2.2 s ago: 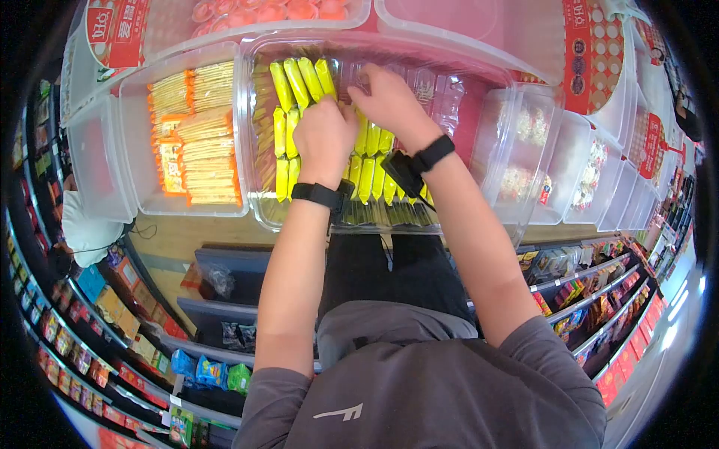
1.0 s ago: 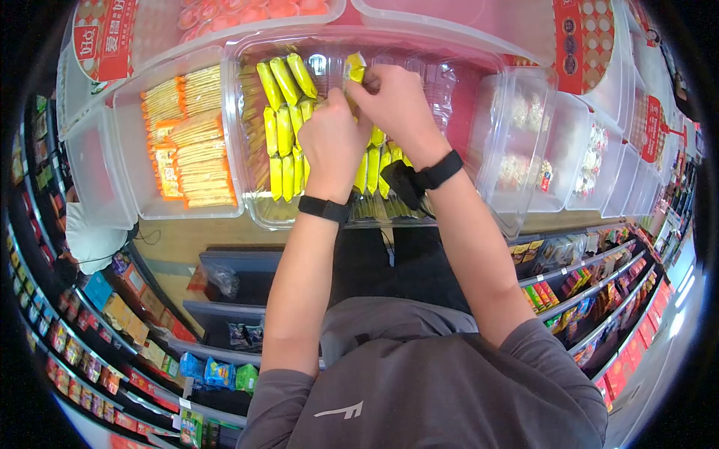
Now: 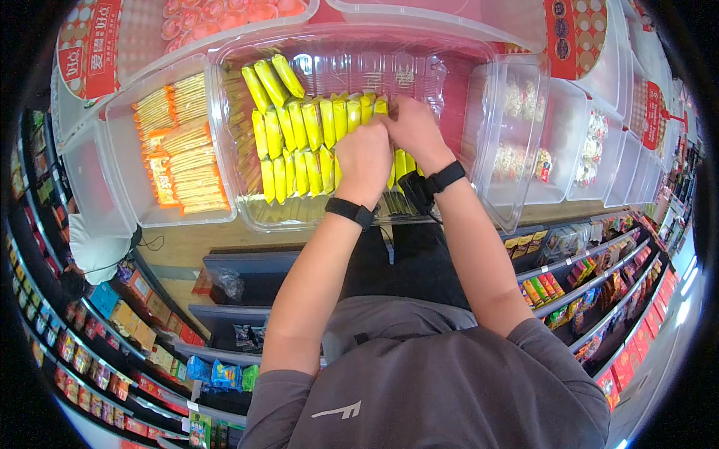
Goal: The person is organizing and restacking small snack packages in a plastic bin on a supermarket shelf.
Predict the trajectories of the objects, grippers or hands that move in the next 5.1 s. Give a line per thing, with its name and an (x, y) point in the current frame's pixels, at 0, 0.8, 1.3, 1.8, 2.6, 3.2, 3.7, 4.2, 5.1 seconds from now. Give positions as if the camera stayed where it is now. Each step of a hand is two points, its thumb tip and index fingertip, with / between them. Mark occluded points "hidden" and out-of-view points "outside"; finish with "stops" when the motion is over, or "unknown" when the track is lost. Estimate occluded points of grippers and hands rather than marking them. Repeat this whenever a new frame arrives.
yellow snack packet: (288, 75) (288, 75) (288, 75) (285, 66) (336, 76) (398, 108) (392, 110) (394, 109) hidden
left hand: (387, 138)/(378, 135) (379, 135)/(374, 138) (315, 103)/(304, 110) (305, 95)/(292, 98) (350, 100)/(333, 101) (403, 136)/(387, 134) (391, 136)/(378, 137) (391, 135)/(376, 135) (305, 100)/(289, 103)
right hand: (380, 114)/(393, 111) (384, 117)/(401, 114) (326, 72)/(342, 68) (283, 76)/(298, 71) (356, 84)/(358, 69) (398, 111)/(409, 102) (393, 117)/(399, 102) (392, 121)/(403, 99) (299, 82)/(312, 75)

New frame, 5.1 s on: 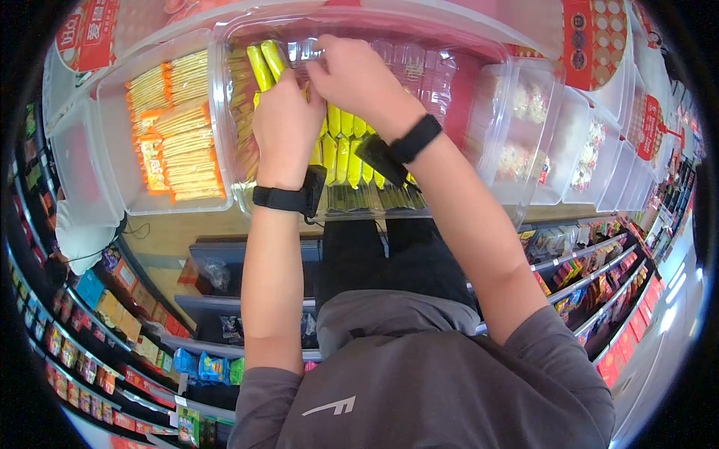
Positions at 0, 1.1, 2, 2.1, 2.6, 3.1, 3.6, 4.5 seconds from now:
yellow snack packet: (274, 59) (269, 51) (429, 99) (424, 99) (414, 102) stops
left hand: (316, 84)/(297, 86) (300, 81)/(281, 83) (426, 135)/(420, 130) (421, 134)/(414, 130) (407, 130)/(407, 132) (405, 131)/(405, 132) (401, 123)/(389, 129) (280, 84)/(267, 89)
right hand: (312, 65)/(325, 59) (278, 62)/(289, 56) (430, 107)/(439, 93) (425, 109)/(433, 94) (414, 112)/(424, 95) (414, 115)/(426, 94) (419, 110)/(433, 87) (259, 69)/(269, 60)

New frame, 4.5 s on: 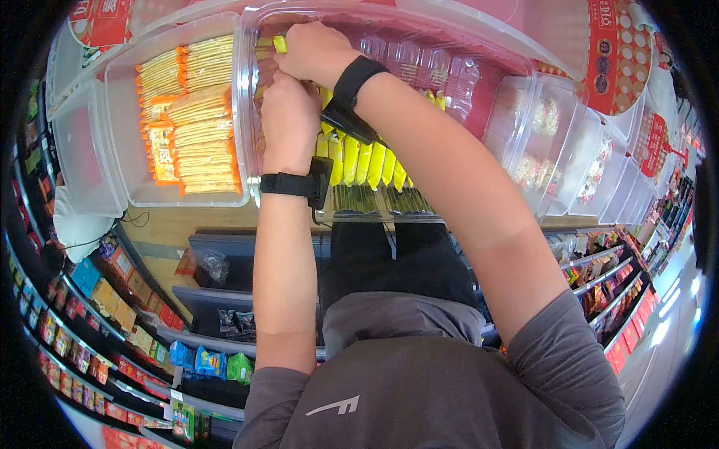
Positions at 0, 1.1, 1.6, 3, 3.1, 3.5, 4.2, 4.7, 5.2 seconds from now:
yellow snack packet: (281, 46) (384, 74) (459, 113) (448, 121) (448, 120) stops
left hand: (308, 78)/(293, 82) (394, 111)/(375, 95) (459, 136)/(447, 133) (436, 119)/(431, 109) (436, 119)/(431, 110) (435, 122)/(430, 114) (417, 125)/(406, 113) (368, 131)/(352, 103) (347, 132)/(326, 102)
right hand: (286, 60)/(296, 52) (401, 101)/(403, 75) (466, 135)/(470, 122) (457, 133)/(461, 104) (455, 134)/(462, 104) (450, 133)/(468, 101) (447, 124)/(468, 93) (406, 118)/(416, 83) (394, 115)/(399, 82)

